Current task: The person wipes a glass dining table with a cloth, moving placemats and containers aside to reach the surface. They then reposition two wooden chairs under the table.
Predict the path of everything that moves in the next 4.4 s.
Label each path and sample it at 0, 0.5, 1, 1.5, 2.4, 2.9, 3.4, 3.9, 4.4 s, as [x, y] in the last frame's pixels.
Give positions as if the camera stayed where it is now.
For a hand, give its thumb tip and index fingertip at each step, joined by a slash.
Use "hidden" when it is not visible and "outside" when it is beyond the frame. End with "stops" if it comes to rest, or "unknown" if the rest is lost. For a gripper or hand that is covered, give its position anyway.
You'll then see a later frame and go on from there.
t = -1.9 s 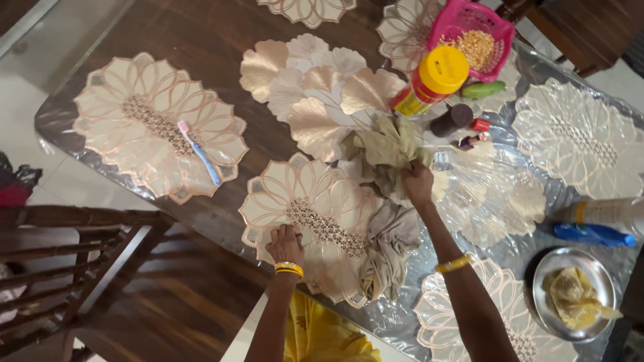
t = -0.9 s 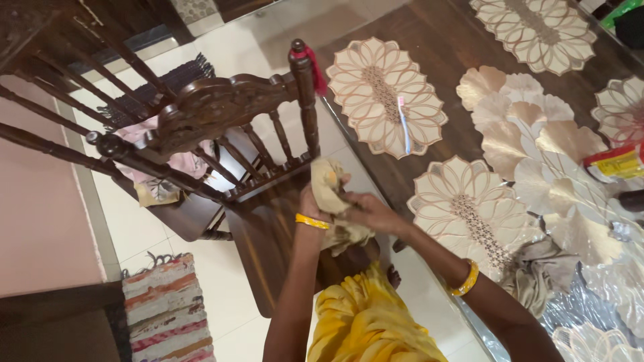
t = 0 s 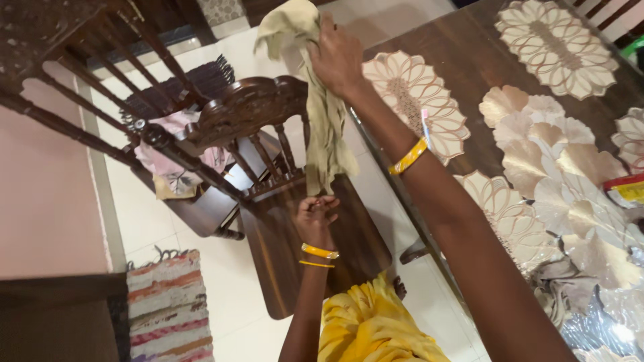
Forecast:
olive green cloth: [317, 101] [330, 125] [330, 125] [330, 125] hidden hidden hidden hidden hidden
left hand: [321, 201]/[319, 202] [356, 200]/[359, 201] [482, 237]/[483, 241] [563, 269]/[564, 270] [561, 247]/[567, 223] stops
right hand: [310, 42]/[324, 18] [365, 208]/[362, 201] [494, 264]/[504, 243] [599, 291]/[604, 295] outside outside outside outside outside

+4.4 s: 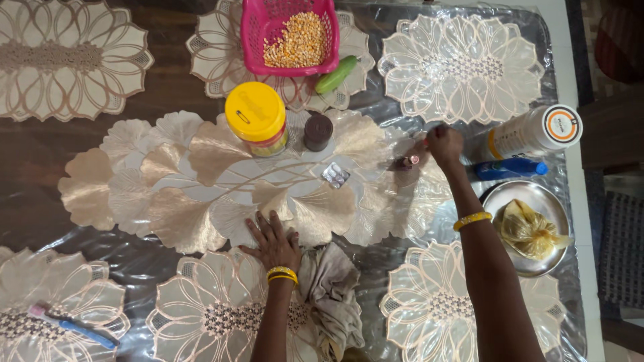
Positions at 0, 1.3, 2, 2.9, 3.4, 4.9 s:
grey-beige cloth: [330, 297] [330, 297] [330, 297] [330, 297] [330, 297] [391, 218]
small red-capped bottle: [427, 145] [432, 163] stops
silver pill blister pack: [335, 175] [389, 198] [420, 184] stops
dark brown bottle: [317, 133] [317, 133] [325, 137] [413, 136] stops
yellow-lidded red and yellow jar: [258, 119] [258, 119] [258, 119] [263, 120] [277, 130] [394, 113]
left hand: [296, 234]/[271, 212] [311, 238]/[298, 211] [309, 242]/[300, 214] [309, 240]/[300, 213] [310, 242]/[300, 214] [265, 244]/[236, 223]
right hand: [430, 130]/[430, 135] [399, 200]/[398, 198] [315, 135]/[320, 116] [247, 141]/[261, 77] [268, 145]/[274, 91] [386, 219]/[399, 204]

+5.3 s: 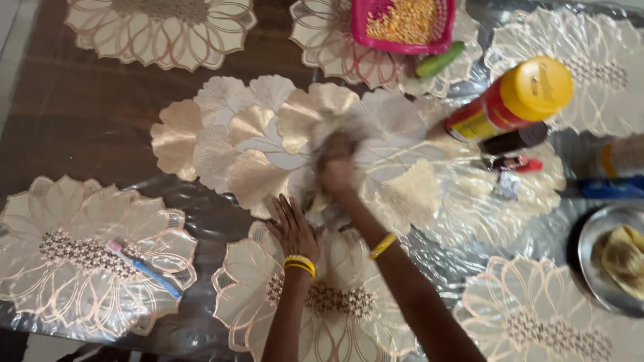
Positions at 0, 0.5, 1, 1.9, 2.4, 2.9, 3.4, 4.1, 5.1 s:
grey-beige cloth: [334, 161] [396, 147] [271, 89] [282, 132] [249, 242] outside [341, 311] [281, 296] [331, 214]
left hand: [325, 226]/[289, 198] [327, 220]/[293, 191] [339, 210]/[296, 185] [351, 203]/[325, 182] [326, 285]/[331, 282] outside [283, 344]/[249, 331] [265, 321]/[249, 302] [321, 301]/[301, 271]
right hand: [326, 162]/[334, 137] [392, 121]/[400, 104] [252, 90]/[252, 69] [276, 128]/[262, 114] [257, 261]/[230, 255] outside [336, 341]/[330, 330] [288, 332]/[280, 320] [334, 243]/[326, 218]

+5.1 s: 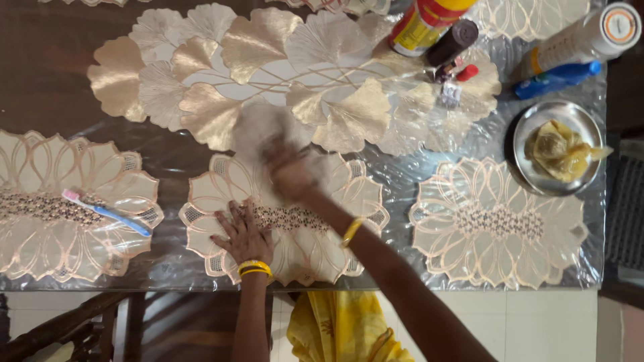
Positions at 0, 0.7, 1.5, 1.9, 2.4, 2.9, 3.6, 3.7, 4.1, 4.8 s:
grey-beige cloth: [277, 146] [471, 244] [502, 239] [401, 159] [555, 264] [481, 236] [237, 270] [221, 251] [229, 120] [165, 234]
left hand: [269, 228]/[246, 201] [271, 237]/[252, 216] [358, 215]/[342, 187] [359, 197]/[343, 172] [360, 192]/[343, 159] [331, 258]/[325, 228] [182, 278]/[162, 264] [182, 270]/[151, 261] [189, 260]/[143, 254] [181, 272]/[137, 266]
right hand: [278, 173]/[269, 149] [449, 239]/[467, 228] [516, 227]/[507, 216] [391, 180]/[395, 155] [527, 263]/[561, 254] [462, 241]/[480, 230] [213, 286]/[200, 263] [229, 252]/[221, 227] [211, 138]/[211, 112] [177, 267]/[150, 251]

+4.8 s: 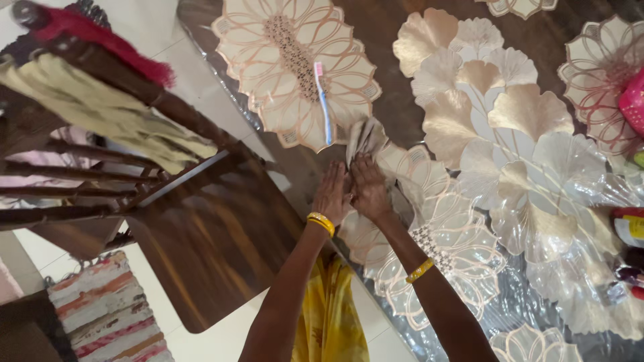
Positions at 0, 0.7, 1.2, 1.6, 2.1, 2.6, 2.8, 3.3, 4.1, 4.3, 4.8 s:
grey-beige cloth: [374, 166] [305, 227] [376, 210] [400, 116] [311, 97] [404, 82] [459, 51] outside outside [473, 43] [402, 156]
blue and pink toothbrush: [323, 102] [323, 102] [323, 102] [318, 105] [273, 121] [323, 98] [331, 112] stops
left hand: [349, 193]/[340, 162] [274, 268]/[275, 254] [282, 213]/[282, 200] [335, 134]/[313, 97] [279, 126]/[281, 118] [317, 101]/[308, 78] [311, 94]/[288, 64] [308, 99]/[289, 69] [305, 103]/[289, 73] [302, 106]/[285, 75] [305, 149]/[290, 123]
right hand: [354, 189]/[355, 164] [313, 240]/[303, 222] [350, 218]/[362, 202] [382, 114]/[395, 101] [308, 114]/[304, 105] [422, 89]/[424, 79] [454, 58]/[462, 44] [300, 6]/outside [408, 9]/outside [462, 54]/[476, 36] [391, 168]/[399, 149]

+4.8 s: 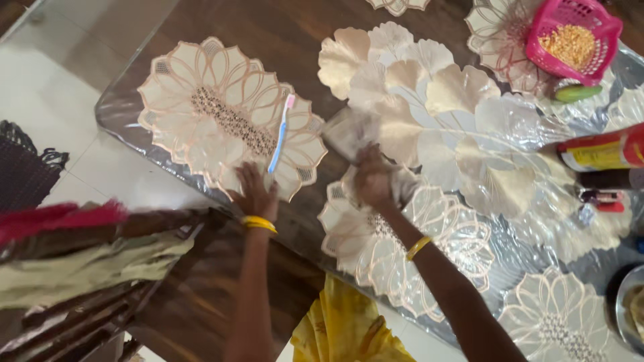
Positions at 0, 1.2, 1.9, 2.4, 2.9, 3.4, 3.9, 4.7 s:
grey-beige cloth: [367, 156] [388, 206] [365, 236] [300, 321] [281, 250] [301, 257] [305, 273] [311, 282]
clear plastic table cover: [463, 131] [463, 131] [469, 134] [453, 146] [462, 157] [463, 153] [466, 161] [469, 149]
left hand: [276, 182]/[252, 163] [319, 231]/[302, 218] [291, 245]/[283, 244] [276, 247]/[276, 248] [281, 267]/[280, 267] [280, 269]/[283, 275] [282, 276]/[284, 278] [326, 238]/[304, 210]
right hand: [362, 170]/[362, 151] [375, 227]/[380, 203] [375, 241]/[369, 226] [297, 340]/[287, 331] [282, 276]/[276, 257] [319, 264]/[315, 245] [325, 291]/[322, 278] [318, 263]/[313, 252]

